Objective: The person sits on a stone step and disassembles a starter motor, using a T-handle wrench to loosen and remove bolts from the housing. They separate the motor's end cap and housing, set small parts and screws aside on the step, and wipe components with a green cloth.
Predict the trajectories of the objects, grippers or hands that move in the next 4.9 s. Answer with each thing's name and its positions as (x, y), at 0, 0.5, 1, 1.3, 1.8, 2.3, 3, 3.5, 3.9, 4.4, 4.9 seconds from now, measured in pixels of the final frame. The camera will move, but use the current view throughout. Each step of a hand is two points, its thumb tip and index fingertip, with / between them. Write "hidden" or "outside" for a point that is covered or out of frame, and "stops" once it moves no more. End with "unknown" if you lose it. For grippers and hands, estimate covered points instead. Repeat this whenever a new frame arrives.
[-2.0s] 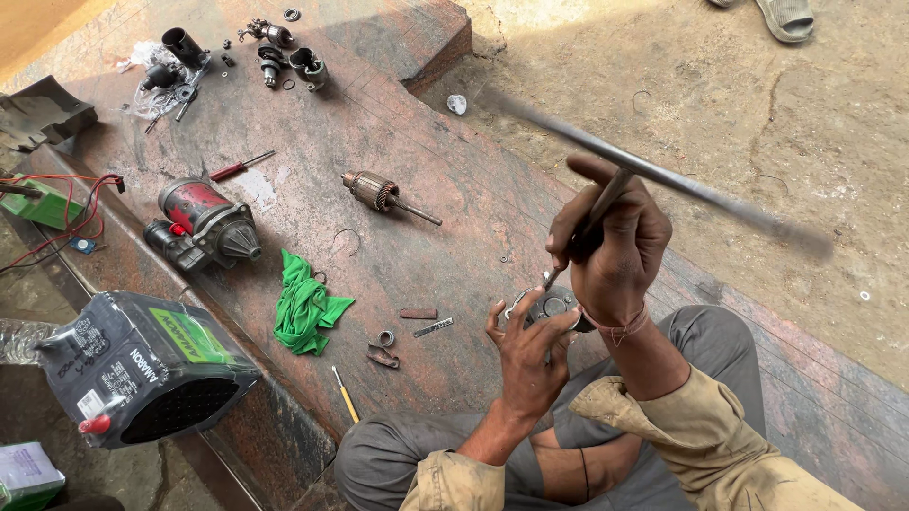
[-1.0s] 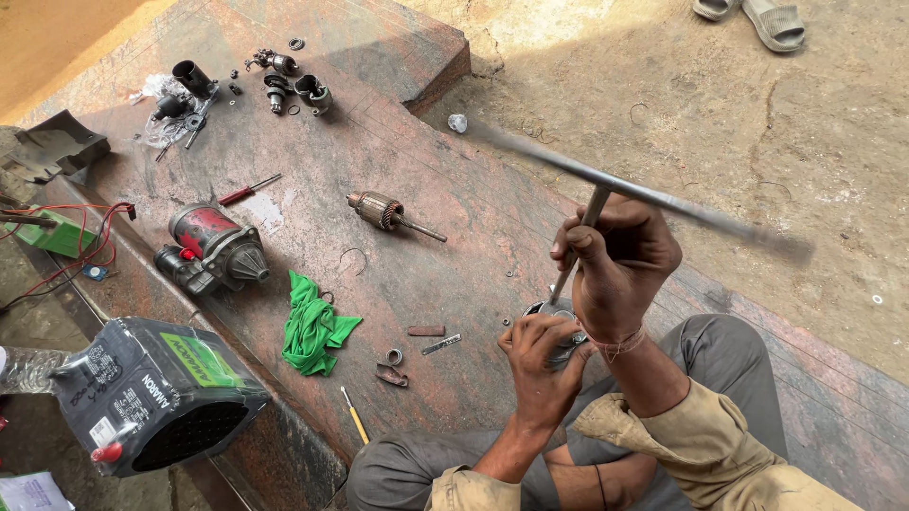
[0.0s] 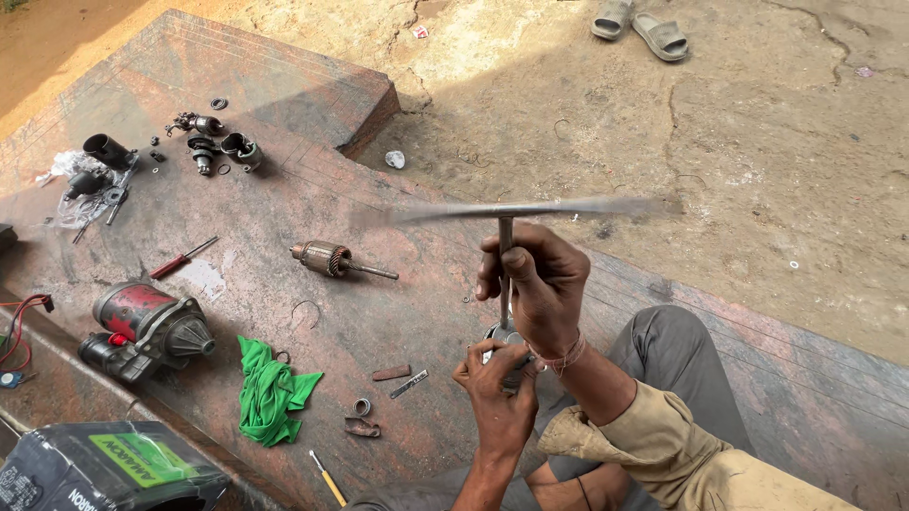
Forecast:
steel T-handle wrench: (506, 253) (508, 259) (510, 260) (507, 257) (520, 261) (514, 239) (472, 236) (493, 250) (493, 248) (522, 238) (572, 216)
long thin through bolt: hidden hidden hidden hidden hidden hidden hidden (534, 358) (488, 368) (466, 384) (483, 387)
left hand: (545, 365)/(529, 352) (539, 366)/(533, 356) (543, 368)/(528, 355) (546, 365)/(528, 346) (551, 367)/(516, 331) (539, 362)/(534, 354) (530, 358)/(530, 343) (545, 357)/(541, 345) (499, 365)/(485, 352) (463, 345)/(450, 335) (509, 330)/(507, 312)
right hand: (511, 254)/(496, 238) (515, 255)/(494, 237) (509, 264)/(492, 242) (512, 256)/(505, 250) (520, 265)/(507, 244) (526, 249)/(489, 246) (483, 245)/(456, 249) (504, 247)/(479, 247) (497, 246)/(483, 248) (526, 255)/(500, 244) (587, 238)/(569, 237)

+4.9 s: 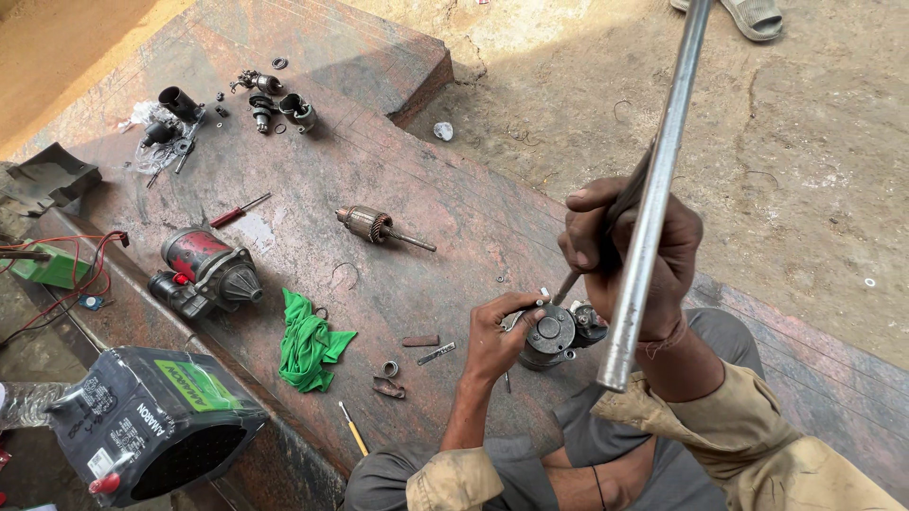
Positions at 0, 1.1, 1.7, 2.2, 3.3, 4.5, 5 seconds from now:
steel T-handle wrench: (625, 206) (679, 260) (613, 294) (605, 281) stops
silver starter gear housing with solenoid: (571, 334) (571, 334) (639, 289) (635, 270) (604, 274) (584, 282) (582, 282)
black cylindrical motor housing with end cap: (548, 332) (548, 332) (559, 321) (553, 323) (459, 313) (439, 287) (439, 287)
long thin through bolt: (543, 297) (471, 322) (513, 302) stops
left hand: (541, 314)/(543, 296) (479, 314)/(466, 296) (577, 357)/(561, 308) (573, 348)/(559, 308) (461, 290)/(470, 304) (439, 290)/(451, 303) (497, 296)/(474, 286)
right hand: (638, 230)/(619, 227) (690, 231)/(668, 223) (600, 272)/(608, 258) (601, 270)/(569, 286) (602, 274)/(572, 304) (599, 278)/(572, 307) (602, 279)/(575, 311)

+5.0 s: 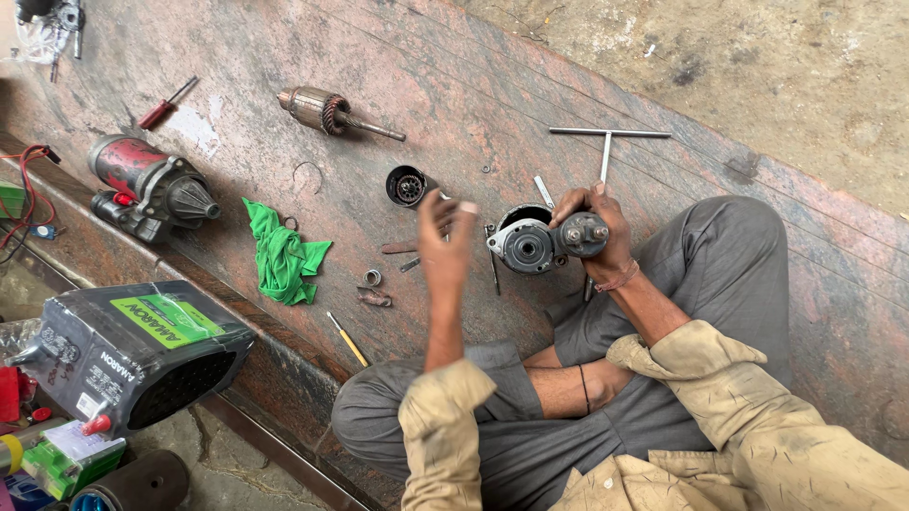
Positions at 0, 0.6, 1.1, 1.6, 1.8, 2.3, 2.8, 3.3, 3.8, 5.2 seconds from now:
steel T-handle wrench: (604, 173) (604, 173) (604, 173) (605, 194) (612, 196) (610, 198) (678, 193) (643, 151) (642, 151) (634, 130)
silver starter gear housing with solenoid: (550, 241) (541, 249) (509, 237) (519, 233) (529, 230) (540, 222) (541, 215) stops
left hand: (469, 209)/(444, 193) (557, 266)/(530, 237) (464, 248)/(476, 244) (460, 247)/(466, 238) (488, 256)/(473, 230) (521, 261)/(491, 216) (523, 259)/(493, 214) (526, 260)/(494, 214) (524, 262)/(492, 215) (534, 260)/(490, 216)
right hand: (602, 179)/(565, 220) (582, 199)/(560, 227) (548, 157)/(525, 178) (590, 156)/(620, 127) (595, 139)/(624, 102) (598, 123)/(621, 116) (722, 79)/(728, 127) (738, 53)/(711, 115) (733, 55)/(707, 116) (702, 44)/(729, 71)

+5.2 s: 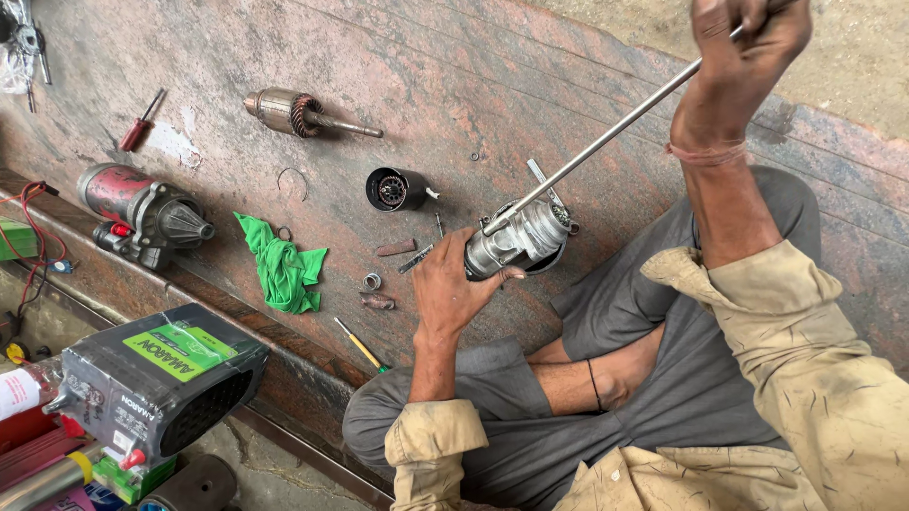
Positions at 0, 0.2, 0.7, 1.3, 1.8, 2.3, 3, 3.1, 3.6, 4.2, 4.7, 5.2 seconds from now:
steel T-handle wrench: (625, 122) (643, 115) (632, 109) (658, 149) (637, 148) (658, 165) (656, 145) (653, 153) (665, 172) (649, 166) (649, 149) (647, 151)
silver starter gear housing with solenoid: (518, 238) (518, 240) (517, 239) (520, 243) (518, 245) (522, 248) (524, 252) stops
right hand: (706, 5)/(743, 37) outside/(777, 33) (794, 13)/(761, 17) (741, 88)/(649, 83) (729, 116)/(718, 73) (841, 73)/(837, 89) (747, 94)/(714, 81) (748, 82)/(731, 43) (835, 83)/(829, 113) (740, 133)/(750, 66) (696, 116)/(700, 111) (691, 120)/(693, 111)

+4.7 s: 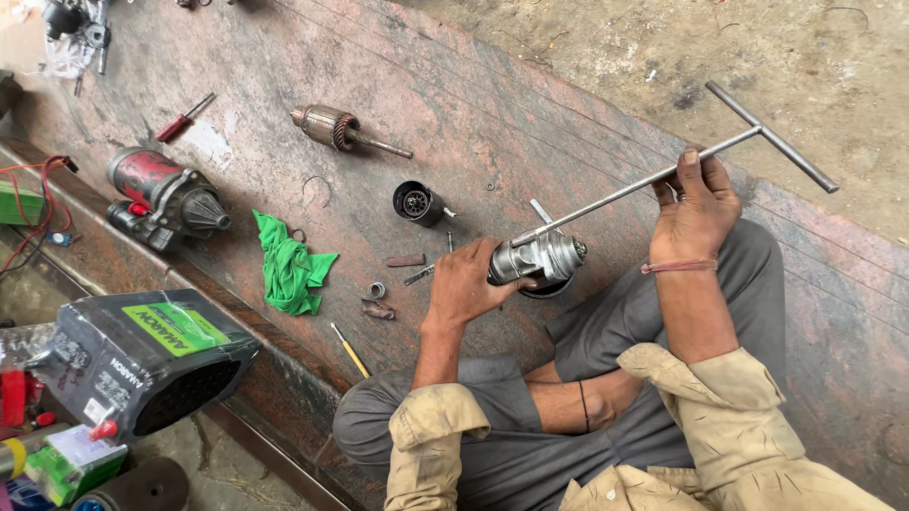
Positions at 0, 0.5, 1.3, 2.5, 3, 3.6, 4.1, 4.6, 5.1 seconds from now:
steel T-handle wrench: (650, 179) (652, 175) (643, 181) (662, 210) (655, 190) (632, 199) (634, 196) (624, 203) (648, 216)
right hand: (690, 155)/(692, 152) (688, 152)/(689, 146) (670, 156)/(672, 148) (754, 167)/(685, 154) (751, 177)/(739, 149) (750, 143)/(752, 145) (744, 140)/(749, 143) (790, 143)/(764, 144) (812, 129)/(782, 158)

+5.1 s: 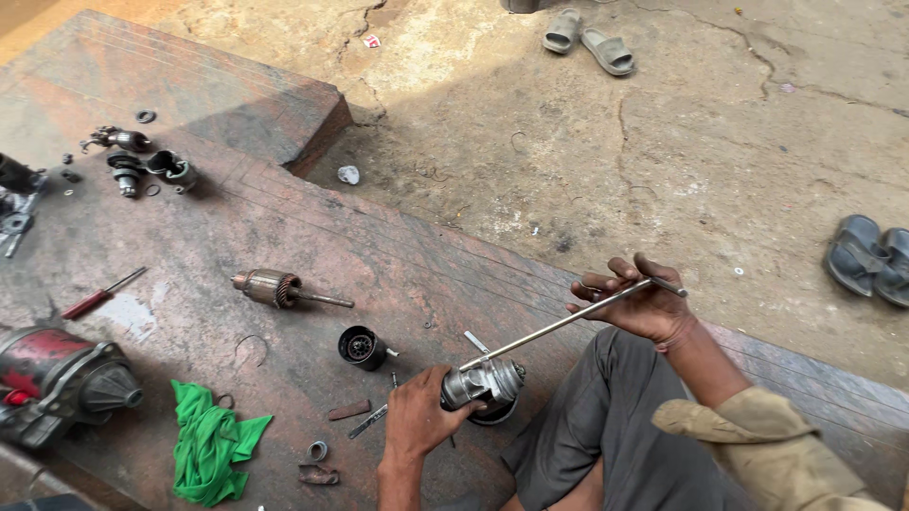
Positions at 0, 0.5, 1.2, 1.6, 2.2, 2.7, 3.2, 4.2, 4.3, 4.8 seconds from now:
right hand: (640, 251)/(631, 270) (623, 298)/(602, 281) (631, 260)/(633, 280) (647, 257)/(628, 244) (649, 262)/(644, 269) (611, 276)/(596, 271) (646, 272)/(620, 269) (592, 278)/(600, 265) (590, 279)/(602, 264) (594, 293)/(610, 263)

